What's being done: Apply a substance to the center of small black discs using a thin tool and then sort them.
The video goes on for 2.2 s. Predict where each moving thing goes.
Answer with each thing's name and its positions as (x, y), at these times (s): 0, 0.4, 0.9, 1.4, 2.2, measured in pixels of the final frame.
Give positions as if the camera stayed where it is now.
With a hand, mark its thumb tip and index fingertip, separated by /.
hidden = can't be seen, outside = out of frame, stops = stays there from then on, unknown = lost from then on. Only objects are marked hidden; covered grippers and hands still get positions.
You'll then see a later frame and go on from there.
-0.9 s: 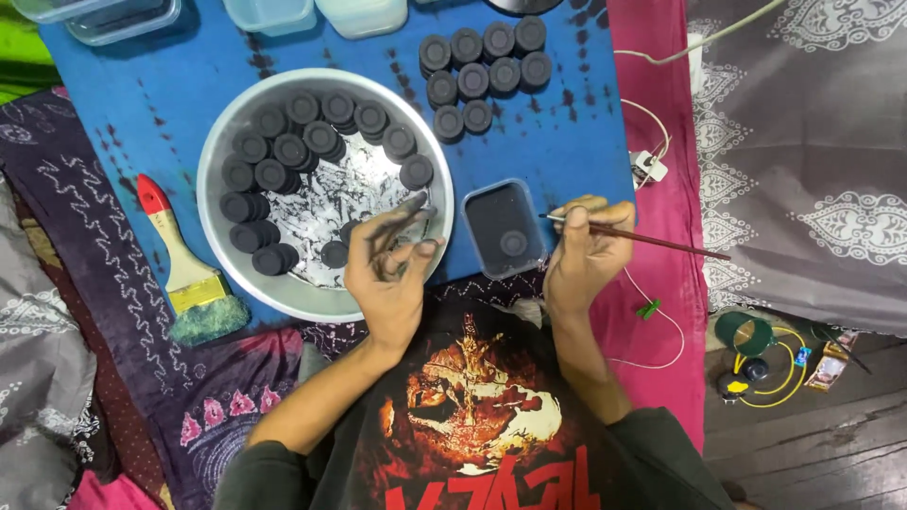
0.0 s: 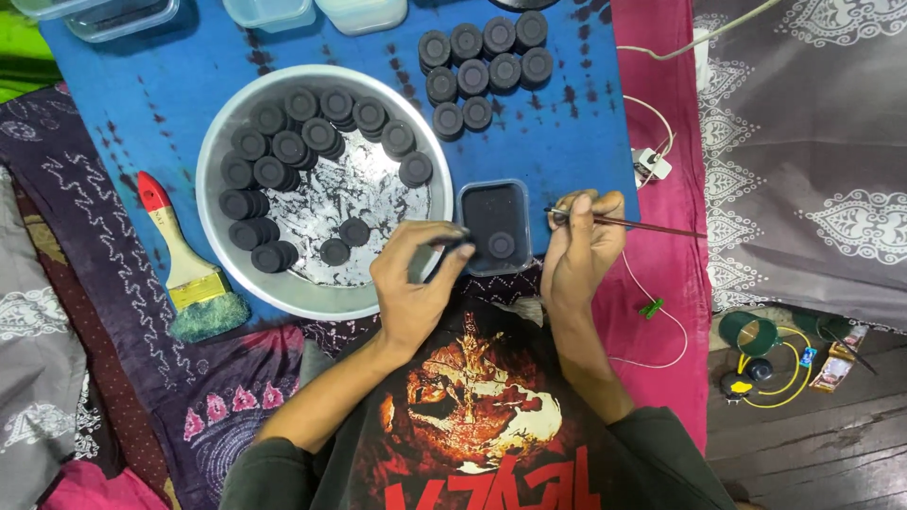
thin red-handled brush: (628, 224) (639, 217) (632, 216) (643, 237) (607, 273)
left hand: (474, 245)/(462, 233) (492, 246)/(494, 240) (494, 237)/(500, 234) (497, 239)/(503, 226) (492, 259)/(487, 225)
right hand: (584, 197)/(591, 214) (570, 201)/(589, 216) (561, 202)/(580, 218) (551, 219)/(577, 229) (507, 253)/(510, 242)

